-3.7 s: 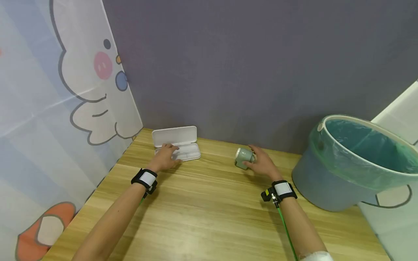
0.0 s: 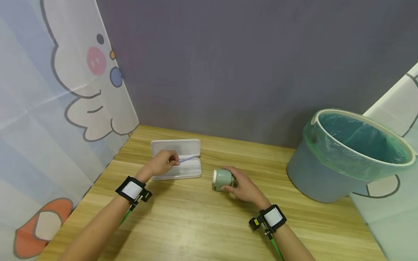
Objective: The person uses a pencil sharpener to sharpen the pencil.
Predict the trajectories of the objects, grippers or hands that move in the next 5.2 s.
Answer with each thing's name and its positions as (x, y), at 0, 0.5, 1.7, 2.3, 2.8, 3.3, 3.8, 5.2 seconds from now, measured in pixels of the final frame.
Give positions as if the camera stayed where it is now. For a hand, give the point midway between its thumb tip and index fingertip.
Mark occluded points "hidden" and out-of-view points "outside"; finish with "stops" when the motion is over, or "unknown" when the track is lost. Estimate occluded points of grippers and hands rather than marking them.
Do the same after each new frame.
purple pencil: (182, 161) (192, 170) (201, 176) (202, 176) (202, 176) (203, 175) (206, 175) hidden
left hand: (175, 166) (186, 175) (193, 178) (198, 179) (198, 178) (200, 177) (205, 177) (231, 181)
right hand: (221, 181) (221, 181) (221, 180) (221, 180) (221, 180) (220, 181) (220, 183) (239, 168)

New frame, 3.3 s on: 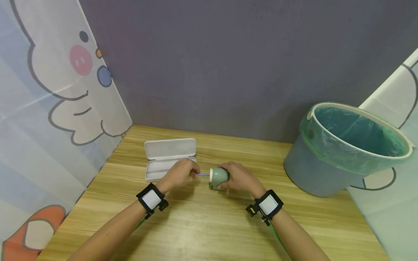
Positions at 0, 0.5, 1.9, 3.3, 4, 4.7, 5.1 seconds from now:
purple pencil: (199, 175) (202, 175) hidden (191, 173) stops
left hand: (196, 178) (201, 177) (227, 181) (223, 188) stops
right hand: (217, 181) (216, 183) (236, 166) (235, 181) (234, 190) (235, 198) (235, 199)

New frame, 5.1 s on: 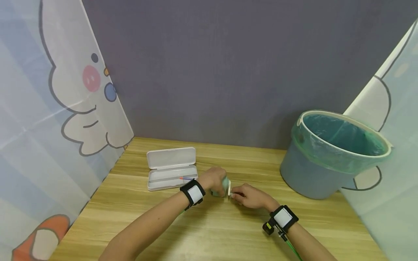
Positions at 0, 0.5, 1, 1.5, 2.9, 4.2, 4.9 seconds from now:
right hand: (233, 203) (233, 203) (234, 200) (235, 198) (236, 185) stops

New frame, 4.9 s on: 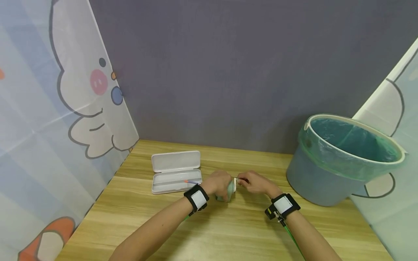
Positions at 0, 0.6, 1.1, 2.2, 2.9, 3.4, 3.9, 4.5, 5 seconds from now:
right hand: (240, 187) (239, 188) (239, 189) (239, 198) (239, 203) (238, 206) stops

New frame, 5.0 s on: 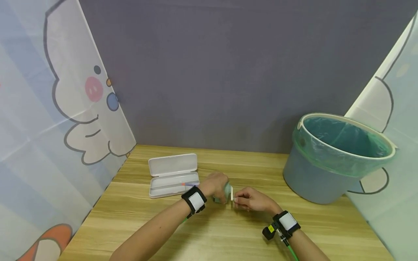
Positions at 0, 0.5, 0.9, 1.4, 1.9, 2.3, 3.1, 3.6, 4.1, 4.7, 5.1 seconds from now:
right hand: (235, 207) (236, 204) (236, 202) (237, 197) (238, 193) (237, 191) (236, 186) (236, 187) (236, 187) (235, 194) (236, 197)

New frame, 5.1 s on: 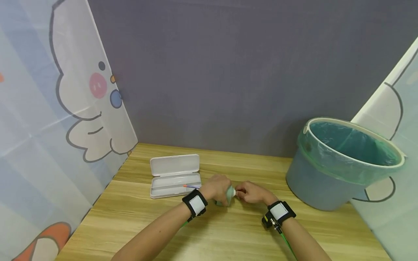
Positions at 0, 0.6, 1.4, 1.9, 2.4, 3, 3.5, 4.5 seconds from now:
right hand: (238, 200) (238, 206) (237, 211) (237, 213) (238, 213) (240, 212) (239, 211) (240, 202)

